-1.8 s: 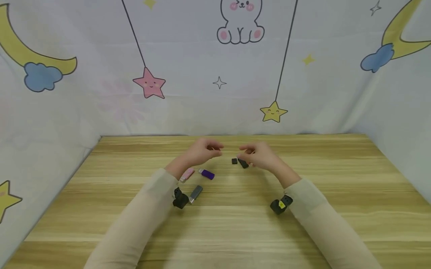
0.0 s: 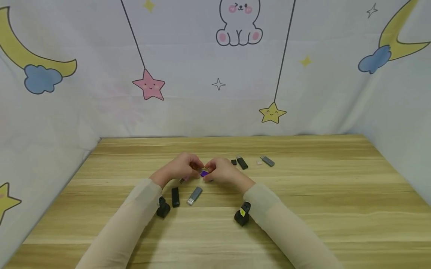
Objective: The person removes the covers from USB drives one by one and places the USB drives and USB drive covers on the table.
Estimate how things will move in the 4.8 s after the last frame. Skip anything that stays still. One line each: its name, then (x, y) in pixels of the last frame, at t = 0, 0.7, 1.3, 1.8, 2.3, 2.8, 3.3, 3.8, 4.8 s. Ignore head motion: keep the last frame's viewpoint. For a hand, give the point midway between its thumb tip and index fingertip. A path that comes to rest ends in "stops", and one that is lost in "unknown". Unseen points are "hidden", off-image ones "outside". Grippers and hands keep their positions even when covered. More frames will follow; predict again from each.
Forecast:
purple USB drive: (205, 174) (206, 174) (207, 170) (212, 170) (220, 178) (227, 190) (231, 193) stops
clear USB cover: hidden hidden (201, 169) (204, 168) (210, 177) (217, 191) (222, 194) stops
left hand: (198, 171) (198, 172) (198, 168) (203, 168) (208, 178) (215, 191) (220, 196) (223, 197) (223, 198)
right hand: (200, 172) (202, 176) (202, 172) (206, 171) (215, 177) (221, 188) (222, 194) (220, 197) (220, 199)

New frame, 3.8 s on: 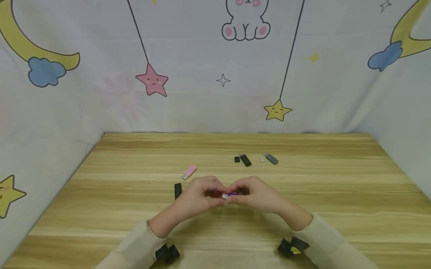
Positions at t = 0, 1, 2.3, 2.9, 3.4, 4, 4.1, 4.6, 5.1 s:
purple USB drive: (232, 194) (233, 195) (233, 190) (231, 179) (232, 163) (228, 148) (227, 146) (224, 148) (223, 153)
clear USB cover: (224, 196) (225, 197) (225, 192) (224, 181) (216, 168) (214, 155) stops
left hand: (225, 197) (226, 198) (224, 192) (222, 181) (214, 169) (213, 156) (213, 154) (212, 151) (212, 155)
right hand: (222, 197) (222, 199) (223, 192) (222, 181) (224, 165) (221, 149) (220, 146) (216, 148) (217, 152)

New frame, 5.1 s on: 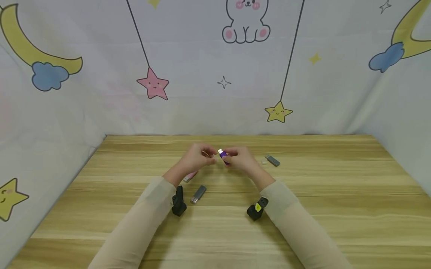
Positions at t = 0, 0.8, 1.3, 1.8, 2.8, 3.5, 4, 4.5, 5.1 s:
purple USB drive: (224, 155) (223, 161) (222, 161) stops
left hand: (213, 158) (214, 162) (213, 163) (212, 163) (212, 164) (208, 158) (197, 175) (194, 188) (193, 193)
right hand: (218, 154) (217, 160) (217, 161) (217, 163) (216, 163) (211, 160) (207, 171) (199, 180) (193, 187)

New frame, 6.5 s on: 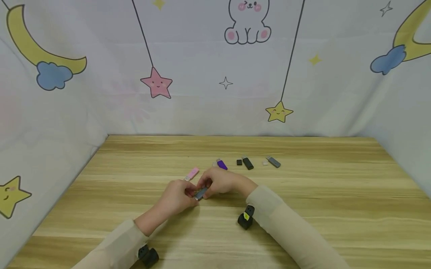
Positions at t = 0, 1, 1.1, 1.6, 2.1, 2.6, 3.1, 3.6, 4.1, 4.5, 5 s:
gray USB drive: (201, 194) (209, 185) (212, 185) (224, 185) (233, 191) (237, 196) (235, 197) stops
clear USB cover: (196, 199) (200, 188) (202, 188) (214, 188) (222, 191) (227, 197) stops
left hand: (195, 197) (199, 186) (201, 186) (213, 187) (220, 190) (225, 197) stops
right hand: (198, 192) (205, 185) (207, 185) (219, 186) (226, 191) (229, 196) (227, 198) stops

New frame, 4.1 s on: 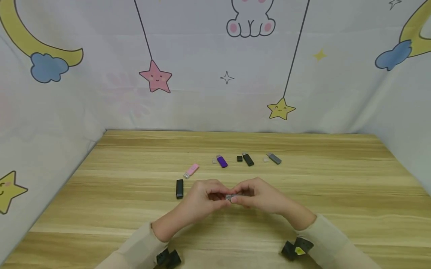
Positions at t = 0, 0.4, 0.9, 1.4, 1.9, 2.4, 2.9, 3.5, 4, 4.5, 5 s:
gray USB drive: (235, 196) (235, 195) (235, 195) (239, 191) (256, 182) (272, 170) (285, 165) (292, 164) (290, 165) (288, 166) (285, 170)
clear USB cover: (228, 197) (228, 197) (229, 197) (232, 192) (237, 183) (246, 175) (266, 172) (270, 172) (274, 170) stops
left hand: (228, 197) (227, 197) (226, 197) (230, 192) (234, 184) (245, 175) (263, 173) (267, 171) (270, 168) (271, 169) (271, 171)
right hand: (226, 198) (225, 197) (226, 197) (231, 192) (248, 183) (265, 170) (276, 162) (283, 161) (282, 162) (280, 164) (278, 169)

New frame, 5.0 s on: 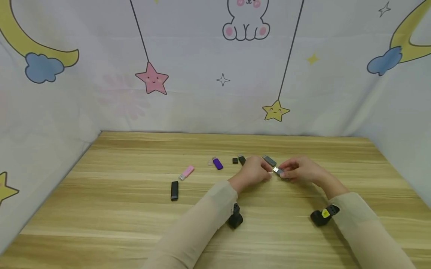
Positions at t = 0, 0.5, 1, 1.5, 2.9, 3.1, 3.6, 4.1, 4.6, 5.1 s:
left hand: (267, 174) (266, 175) (267, 176) (267, 175) (235, 166) (217, 169) (187, 178) (172, 183) (169, 188) (171, 191)
right hand: (274, 171) (274, 172) (274, 174) (274, 174) (251, 164) (239, 165) (207, 170) (181, 175) (170, 183) (170, 186)

